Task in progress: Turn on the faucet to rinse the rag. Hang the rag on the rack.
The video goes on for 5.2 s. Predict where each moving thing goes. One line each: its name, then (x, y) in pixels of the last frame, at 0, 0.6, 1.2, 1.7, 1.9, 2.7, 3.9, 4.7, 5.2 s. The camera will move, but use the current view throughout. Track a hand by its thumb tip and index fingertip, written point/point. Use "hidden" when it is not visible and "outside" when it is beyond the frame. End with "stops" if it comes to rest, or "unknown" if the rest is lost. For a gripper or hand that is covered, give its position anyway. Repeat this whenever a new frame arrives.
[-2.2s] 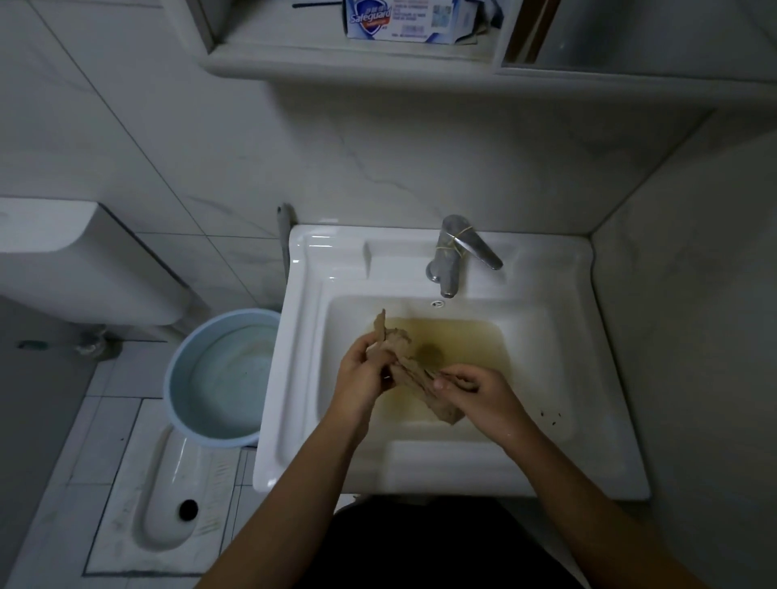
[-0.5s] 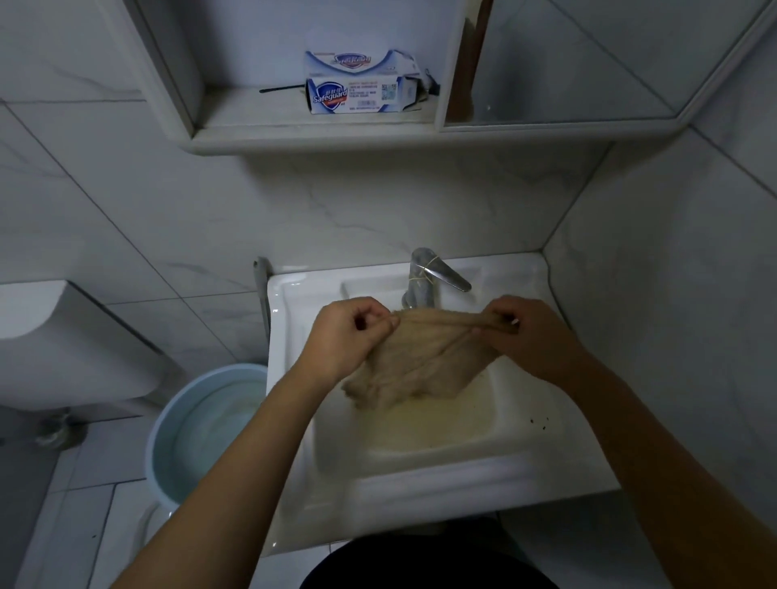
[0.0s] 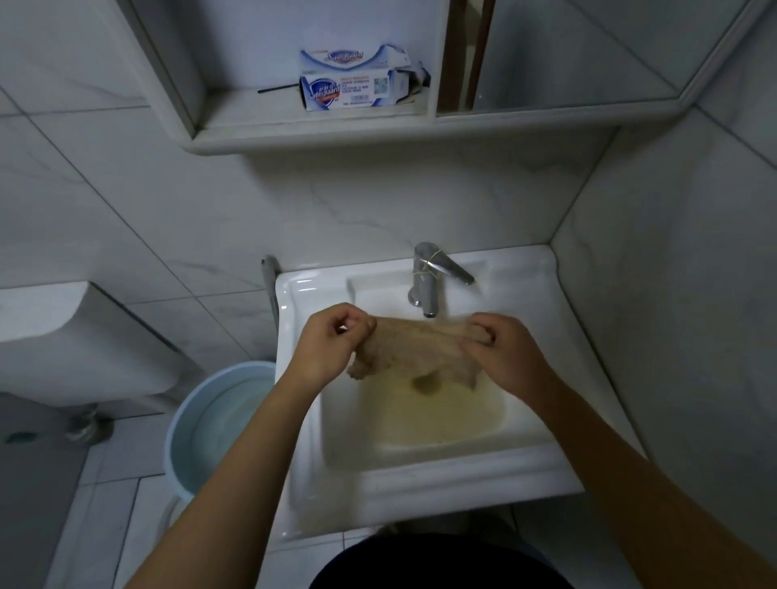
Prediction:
brown rag: (419, 347) (431, 395) outside outside outside outside outside outside hidden
left hand: (370, 320)/(374, 327) (403, 333)/(418, 335) outside outside outside outside outside outside unknown
right hand: (462, 341)/(468, 349) (425, 425)/(415, 391) outside outside outside outside outside outside unknown

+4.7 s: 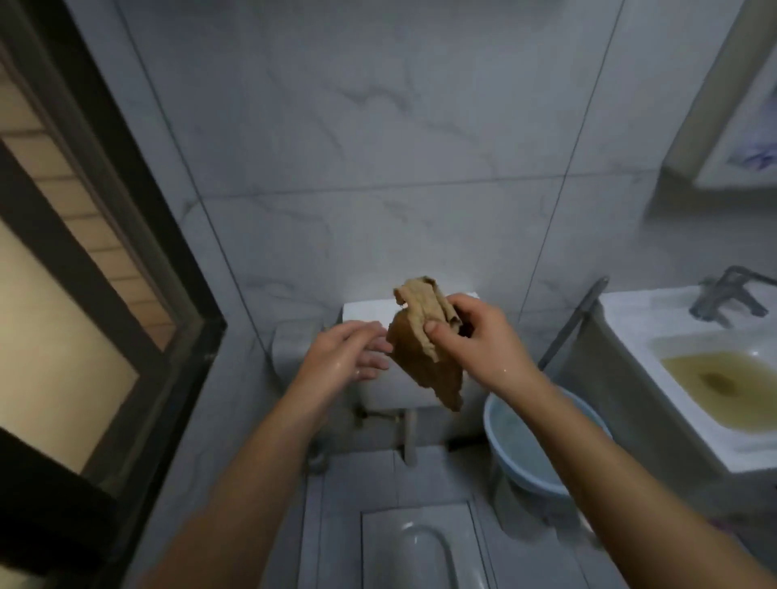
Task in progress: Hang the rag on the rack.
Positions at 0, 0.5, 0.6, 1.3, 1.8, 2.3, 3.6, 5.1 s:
brown rag: (426, 340) (395, 117) (393, 74) outside outside outside outside outside
left hand: (376, 325)/(386, 336) (369, 33)/(378, 45) outside outside outside outside outside outside
right hand: (426, 324)/(425, 320) (408, 41)/(399, 45) outside outside outside outside outside outside

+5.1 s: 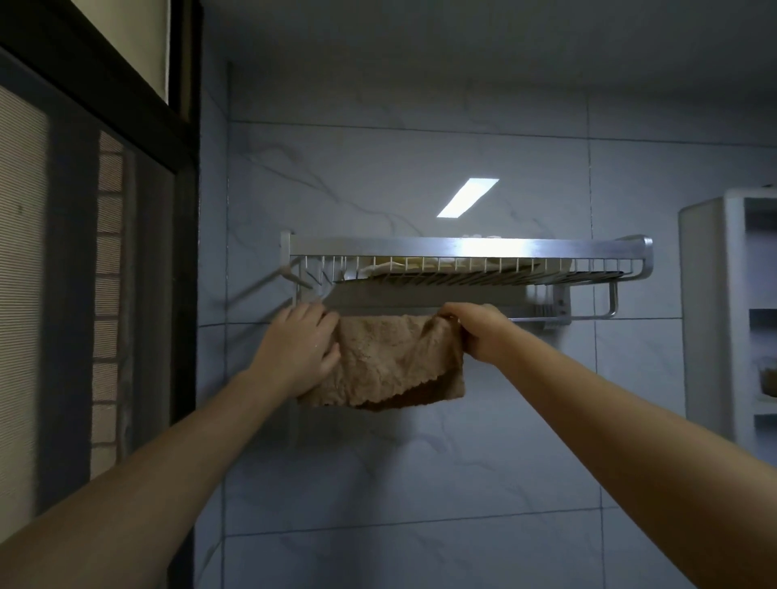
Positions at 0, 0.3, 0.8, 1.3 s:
brown rag: (391, 357) (357, 356) (331, 365) (351, 362)
left hand: (334, 349)/(329, 326) (314, 348)/(313, 323) (269, 360)/(269, 337) (334, 332)/(331, 309)
right hand: (436, 317)/(439, 319) (374, 304)/(375, 306) (328, 325)/(319, 307) (361, 329)/(356, 319)

